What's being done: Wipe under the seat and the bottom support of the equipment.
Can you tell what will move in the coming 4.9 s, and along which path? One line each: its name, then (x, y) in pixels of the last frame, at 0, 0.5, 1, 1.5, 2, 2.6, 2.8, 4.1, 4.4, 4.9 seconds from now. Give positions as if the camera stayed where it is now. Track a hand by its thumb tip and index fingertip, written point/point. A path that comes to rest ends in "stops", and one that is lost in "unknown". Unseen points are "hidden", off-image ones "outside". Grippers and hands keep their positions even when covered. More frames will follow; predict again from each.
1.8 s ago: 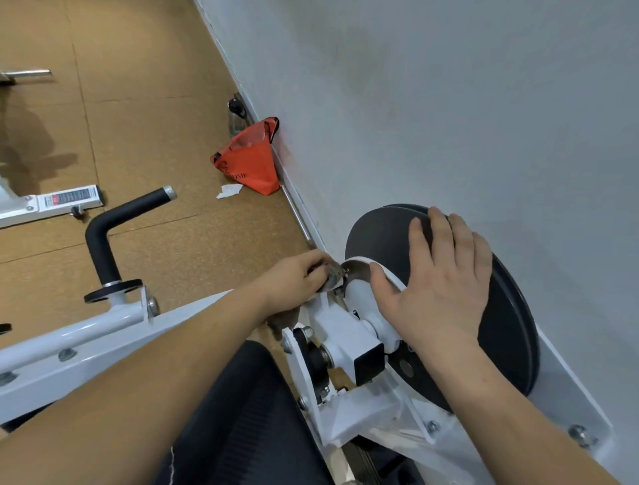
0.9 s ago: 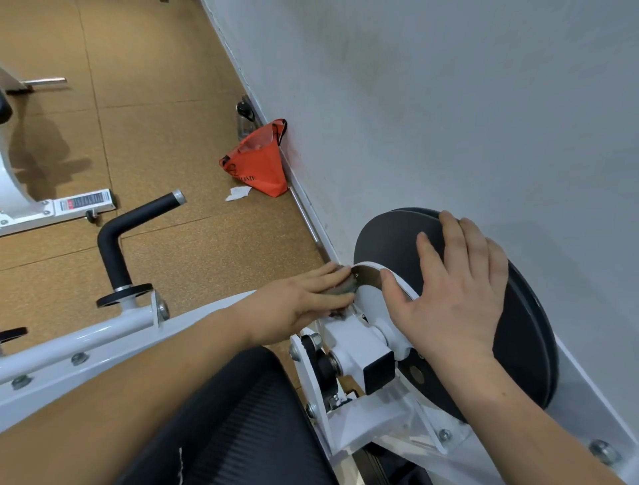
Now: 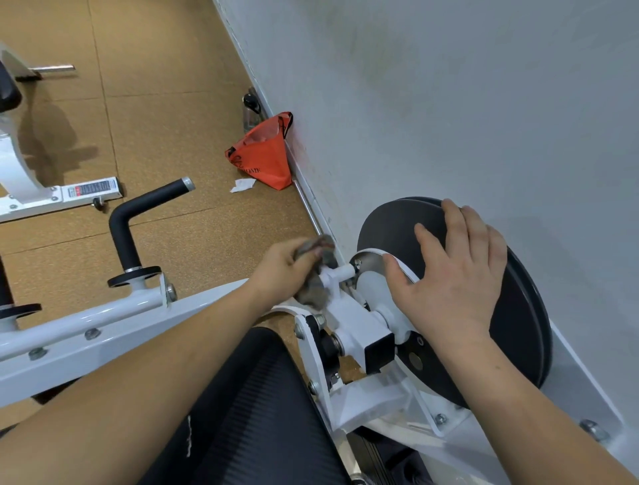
grey cleaning cloth: (316, 272) (307, 332) (312, 345) (322, 370) (337, 382) (335, 412) (315, 362) outside outside outside
left hand: (316, 253)/(325, 250) (309, 336)/(295, 304) (317, 368)/(294, 331) (333, 371)/(322, 360) (326, 367)/(316, 351) (323, 401)/(323, 394) (333, 374)/(297, 347) outside outside outside
right hand: (397, 250)/(430, 229) (380, 297)/(396, 260) (357, 337)/(399, 276) (357, 336)/(397, 278) (357, 336)/(396, 279) (358, 339)/(396, 282) (357, 342)/(396, 282) outside outside outside

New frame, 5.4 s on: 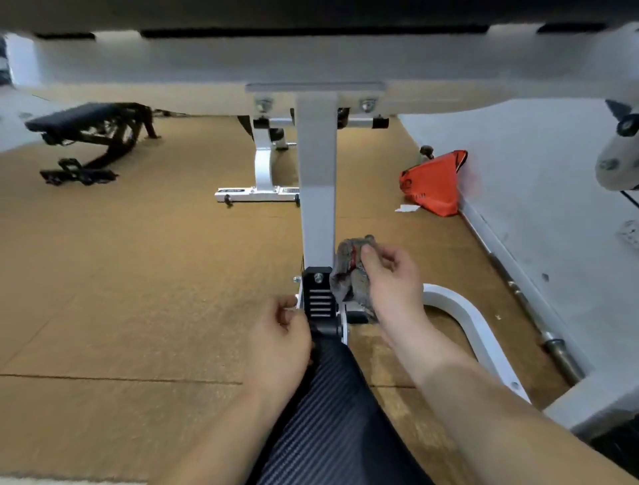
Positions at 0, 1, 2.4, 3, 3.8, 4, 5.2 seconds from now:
grey cleaning cloth: (351, 274) (303, 128) (313, 231) (310, 240) (365, 256) (350, 302) (359, 310)
left hand: (296, 310)/(302, 303) (308, 300)/(298, 287) (318, 315)/(315, 293) (313, 314)/(304, 288) (323, 318)/(323, 299) (348, 321)/(342, 310) (352, 323)/(352, 307)
right hand: (368, 246)/(369, 247) (312, 166)/(306, 144) (324, 255)/(317, 231) (317, 258)/(313, 239) (373, 264)/(375, 251) (351, 309)/(342, 314) (357, 291)/(358, 290)

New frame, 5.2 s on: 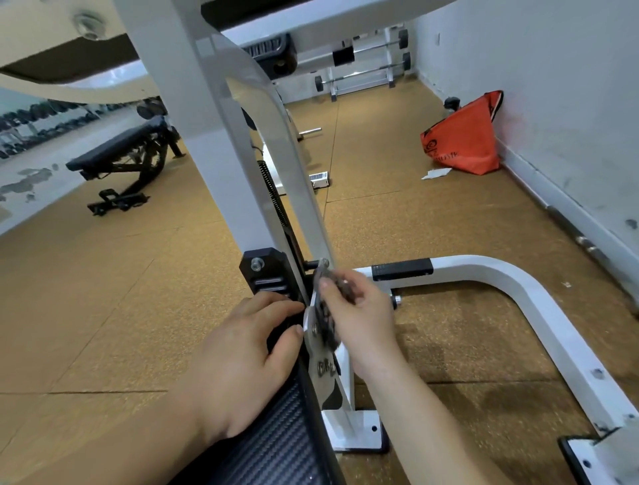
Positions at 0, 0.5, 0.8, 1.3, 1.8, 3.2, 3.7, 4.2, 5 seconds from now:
grey cleaning cloth: (329, 300) (334, 294) (333, 295) (332, 297) (337, 324) (325, 336) (342, 286) (336, 314) (348, 402)
left hand: (300, 322)/(310, 298) (297, 320)/(308, 298) (304, 318)/(312, 297) (311, 335)/(317, 300) (313, 333)/(318, 301) (285, 316)/(320, 292) (312, 313)/(344, 299) (323, 286)/(321, 298) (324, 295)/(337, 302)
right hand: (325, 275)/(324, 274) (334, 283)/(329, 271) (324, 288)/(324, 272) (325, 285)/(322, 271) (330, 315)/(328, 299) (325, 307)/(321, 290) (340, 274)/(337, 264) (333, 303)/(333, 301) (342, 400)/(340, 396)

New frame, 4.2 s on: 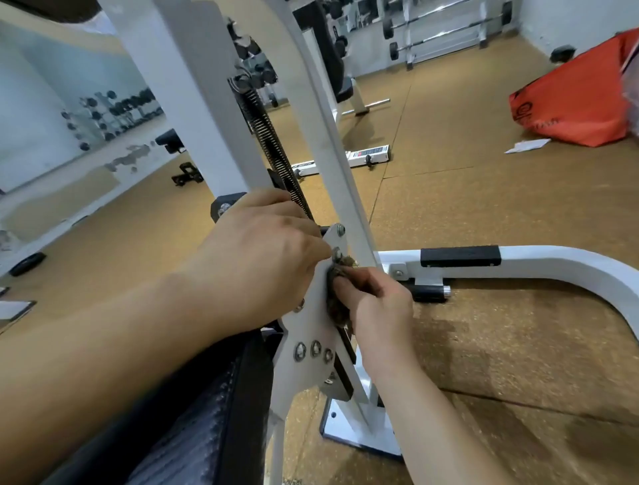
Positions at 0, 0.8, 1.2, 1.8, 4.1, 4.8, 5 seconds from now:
grey cleaning cloth: (338, 292) (328, 401) (343, 328) (349, 339) (400, 424) (381, 388) (364, 372)
left hand: (311, 250)/(315, 268) (314, 263)/(334, 276) (335, 295)/(359, 284) (336, 329)/(340, 296) (356, 315)/(352, 305) (359, 309)/(348, 302) (356, 308)/(344, 304)
right hand: (338, 279)/(335, 274) (321, 397)/(317, 392) (340, 325)/(337, 310) (345, 347)/(347, 331) (378, 463)/(366, 431) (375, 394)/(378, 377) (365, 375)/(363, 359)

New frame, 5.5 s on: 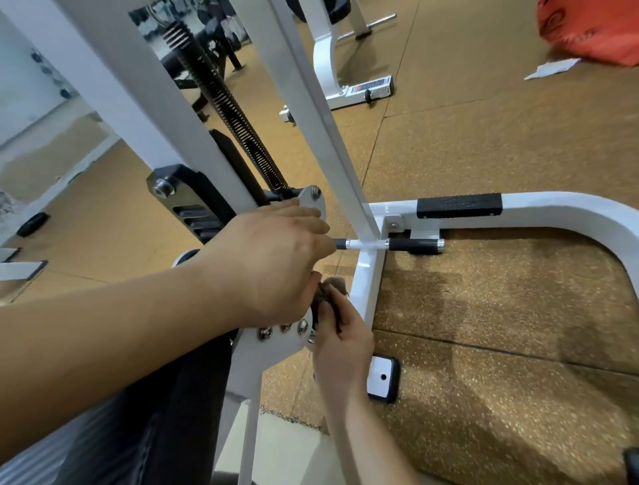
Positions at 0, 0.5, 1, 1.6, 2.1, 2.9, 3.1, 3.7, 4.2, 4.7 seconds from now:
grey cleaning cloth: (327, 298) (339, 313) (349, 313) (235, 272) (117, 280) (58, 228) (96, 219) (62, 113) (70, 107) outside
left hand: (316, 271)/(323, 261) (303, 258)/(326, 256) (293, 256)/(329, 252) (244, 276)/(250, 164) (131, 300)/(118, 241) (52, 226)/(33, 162) (88, 200)/(78, 174) (61, 104)/(36, 20) (59, 99)/(58, 30) outside
right hand: (326, 303)/(323, 284) (337, 324)/(335, 303) (353, 311)/(341, 301) (249, 241)/(242, 220) (180, 174)/(186, 175) (120, 189)/(194, 166) (126, 177)/(186, 161) (92, 155)/(148, 190) (150, 191)/(158, 177) (148, 190)/(163, 181)

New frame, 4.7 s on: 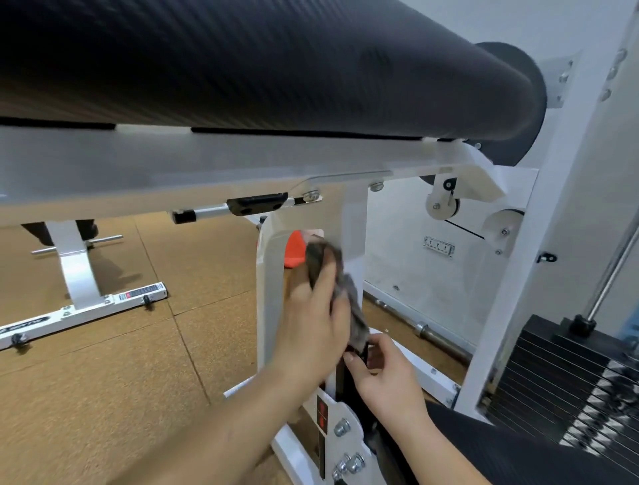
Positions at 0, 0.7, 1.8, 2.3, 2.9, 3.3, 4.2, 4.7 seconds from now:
grey cleaning cloth: (334, 285) (323, 288) (332, 361) (329, 390) (305, 389) (317, 407) (285, 398) (311, 439)
left hand: (343, 289)/(337, 245) (334, 302)/(328, 258) (324, 365)/(326, 341) (321, 387)/(322, 364) (320, 397)/(302, 369) (319, 409)/(319, 401) (291, 401)/(288, 392) (310, 431)/(308, 423)
right hand: (347, 355)/(355, 345) (347, 353)/(355, 348) (351, 356)/(355, 350) (350, 352)/(359, 333) (339, 373)/(359, 337) (338, 375)/(358, 350) (332, 398)/(351, 356) (332, 397)/(348, 355)

